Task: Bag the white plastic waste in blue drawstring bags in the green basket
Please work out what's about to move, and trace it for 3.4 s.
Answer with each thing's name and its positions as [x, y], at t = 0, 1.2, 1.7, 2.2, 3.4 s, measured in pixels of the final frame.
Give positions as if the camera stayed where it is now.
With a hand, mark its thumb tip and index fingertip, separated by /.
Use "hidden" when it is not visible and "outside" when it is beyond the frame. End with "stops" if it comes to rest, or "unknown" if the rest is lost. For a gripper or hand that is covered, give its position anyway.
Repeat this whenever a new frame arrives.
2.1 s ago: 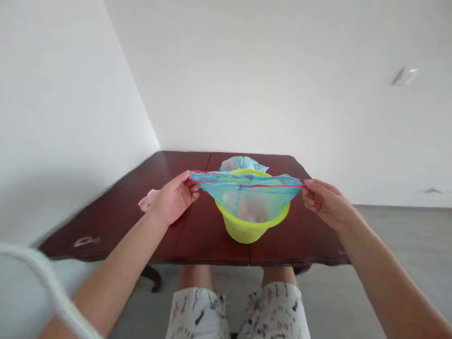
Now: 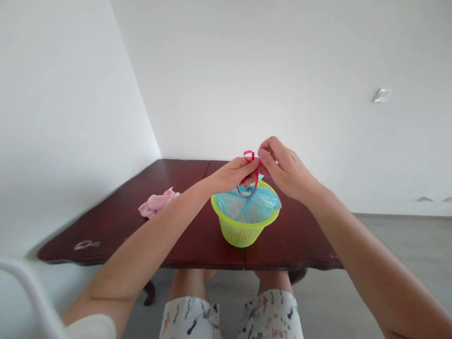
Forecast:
blue drawstring bag: [247, 204] [246, 205] [248, 201] [246, 208] [273, 157]
green plastic basket: [244, 224] [244, 224] [244, 224] [244, 224] [243, 211]
left hand: [269, 157]/[250, 180] [252, 161]/[267, 173] [226, 184]/[222, 212] [233, 193]/[240, 189] [238, 231]/[226, 219]
right hand: [258, 152]/[260, 160] [248, 163]/[248, 174] [265, 166]/[270, 172] [236, 193]/[241, 191] [311, 92]/[304, 100]

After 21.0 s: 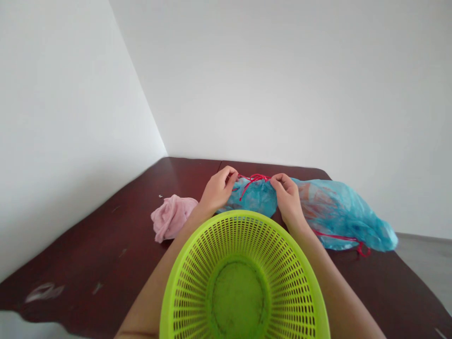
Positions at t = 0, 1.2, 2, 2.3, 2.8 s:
blue drawstring bag: [252, 196] [254, 194] [252, 198] [251, 196] [241, 194]
left hand: [239, 173]/[238, 179] [235, 172]/[239, 178] [251, 197]/[251, 186] [249, 188]/[244, 192] [242, 172]/[240, 183]
right hand: [270, 179]/[272, 184] [296, 170]/[288, 168] [262, 195]/[261, 197] [260, 189]/[267, 170] [252, 191]/[243, 194]

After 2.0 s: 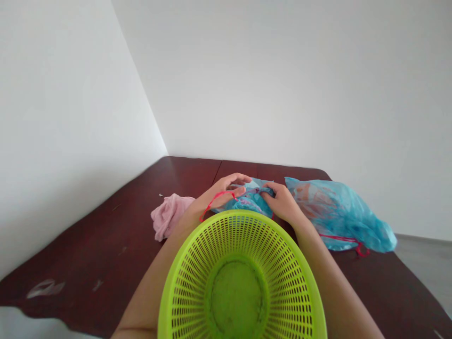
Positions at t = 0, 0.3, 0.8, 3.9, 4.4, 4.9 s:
blue drawstring bag: [251, 198] [250, 195] [239, 193] [254, 194] [259, 192] [273, 201]
white and orange plastic bag: hidden hidden hidden hidden [358, 151] [377, 141]
left hand: [249, 197]/[250, 186] [248, 188]/[243, 191] [240, 171]/[239, 183] [223, 180]/[226, 182] [225, 200]/[229, 194] [224, 189]/[226, 186]
right hand: [261, 194]/[260, 197] [259, 189]/[266, 170] [251, 191]/[242, 193] unknown

